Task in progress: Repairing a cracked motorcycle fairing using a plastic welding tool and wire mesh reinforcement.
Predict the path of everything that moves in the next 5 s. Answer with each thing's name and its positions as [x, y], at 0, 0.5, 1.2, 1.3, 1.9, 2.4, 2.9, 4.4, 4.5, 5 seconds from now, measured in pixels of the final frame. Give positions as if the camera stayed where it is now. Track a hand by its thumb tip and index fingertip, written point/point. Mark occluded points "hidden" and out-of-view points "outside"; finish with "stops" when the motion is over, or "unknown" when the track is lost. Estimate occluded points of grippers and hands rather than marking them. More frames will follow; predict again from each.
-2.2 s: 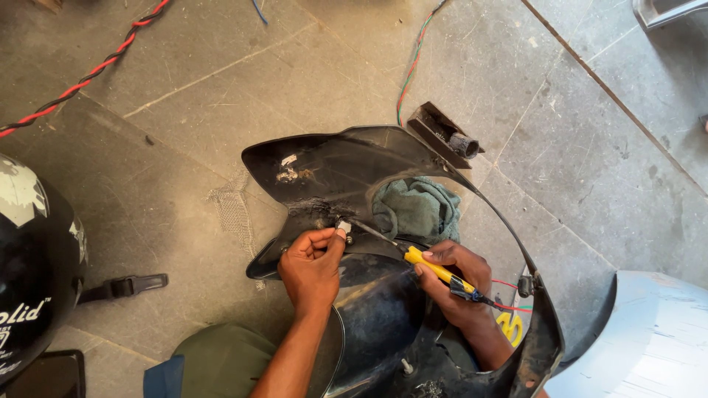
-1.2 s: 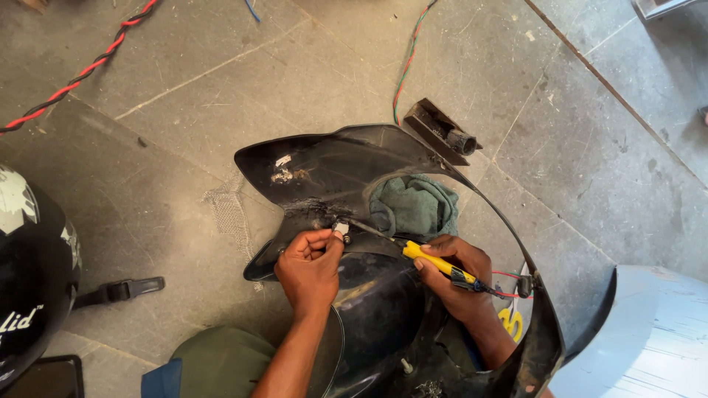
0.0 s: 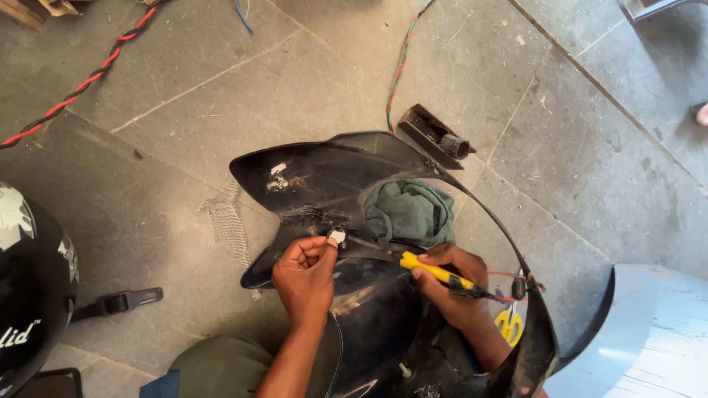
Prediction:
black motorcycle fairing: [372, 252] [372, 252] [372, 252] [371, 247] [361, 246] [357, 242] [355, 236] [357, 242] stops
yellow soldering iron: [416, 264] [422, 258] [422, 246] [422, 245] [412, 242] [412, 231] [411, 243] [408, 267] stops
small gray plastic piece: [337, 235] [333, 238] [293, 234] [276, 223] [272, 200] [265, 190] [265, 181] stops
left hand: [332, 241]/[328, 240] [328, 241]/[324, 242] [294, 239]/[288, 239] [278, 228]/[271, 228] [270, 205]/[263, 208] [261, 196]/[255, 198] [261, 186]/[253, 190] stops
right hand: [415, 273]/[423, 263] [423, 265]/[430, 257] [431, 243]/[427, 244] [429, 240]/[425, 244] [424, 237]/[419, 248] [425, 221]/[422, 236] [421, 239]/[418, 243] [415, 275]/[419, 266] stops

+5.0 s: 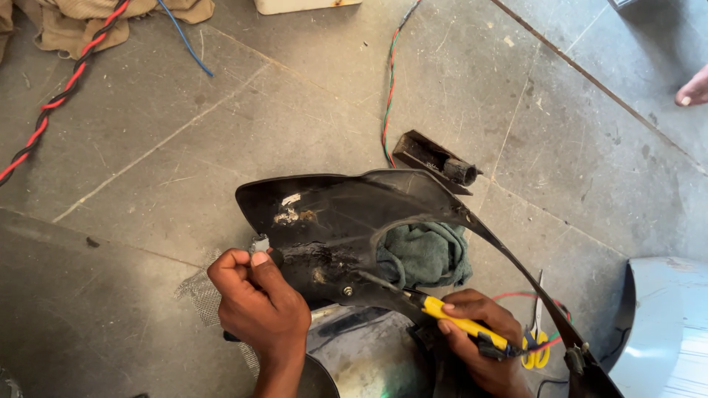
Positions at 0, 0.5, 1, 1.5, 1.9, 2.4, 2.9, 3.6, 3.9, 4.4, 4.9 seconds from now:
yellow soldering iron: [437, 308] [438, 305] [440, 297] [439, 287] [447, 295] [439, 298] [432, 299] [444, 307] [438, 312] [440, 321] [512, 323]
small gray plastic piece: [260, 244] [261, 243] [260, 244] [261, 243] [259, 243] [259, 243] [256, 243] [242, 245] [224, 246] [225, 205] [225, 205]
left hand: [258, 254]/[249, 255] [258, 253]/[249, 254] [257, 252]/[249, 253] [256, 252]/[248, 253] [254, 253]/[245, 253] [253, 252]/[245, 252] [250, 252]/[242, 252] [237, 254]/[234, 254] [219, 253]/[215, 252] [217, 237]/[204, 226] [248, 300]/[233, 283]
right hand: [444, 324]/[449, 308] [449, 320]/[452, 304] [449, 307]/[448, 295] [456, 284]/[446, 285] [460, 296]/[455, 292] [455, 298]/[451, 296] [448, 301]/[446, 297] [461, 304]/[454, 307] [452, 312]/[450, 312] [449, 325]/[453, 316] [531, 328]/[518, 327]

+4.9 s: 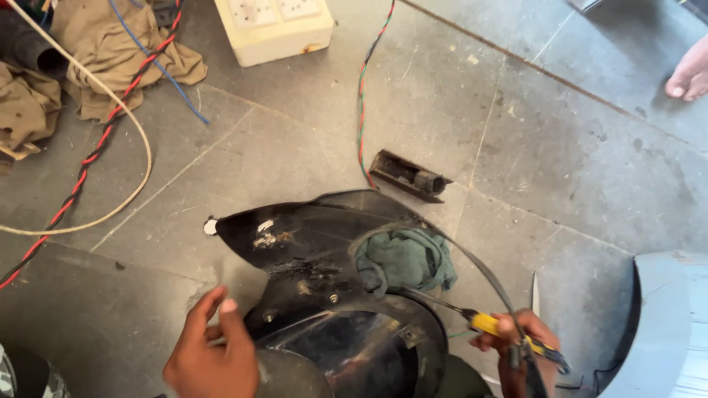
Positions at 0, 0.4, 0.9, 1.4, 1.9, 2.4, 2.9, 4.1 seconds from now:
black motorcycle fairing: [356, 297] [356, 297] [358, 294] [343, 276] [324, 268] [324, 266] [326, 266] [331, 261]
yellow soldering iron: [487, 324] [518, 212] [461, 197] stops
green cloth rag: [406, 261] [406, 261] [406, 261] [391, 263] stops
left hand: [230, 305]/[218, 291] [242, 336]/[224, 322] [263, 258]/[264, 276] [264, 251]/[269, 271] [264, 250]/[268, 272] [265, 249]/[270, 273] stops
right hand: [508, 328]/[498, 329] [530, 217]/[527, 213] [445, 289]/[455, 280] [348, 303]/[348, 289] [333, 297]/[331, 277] [338, 305]/[334, 277] [327, 286]/[330, 277] [351, 302]/[339, 271]

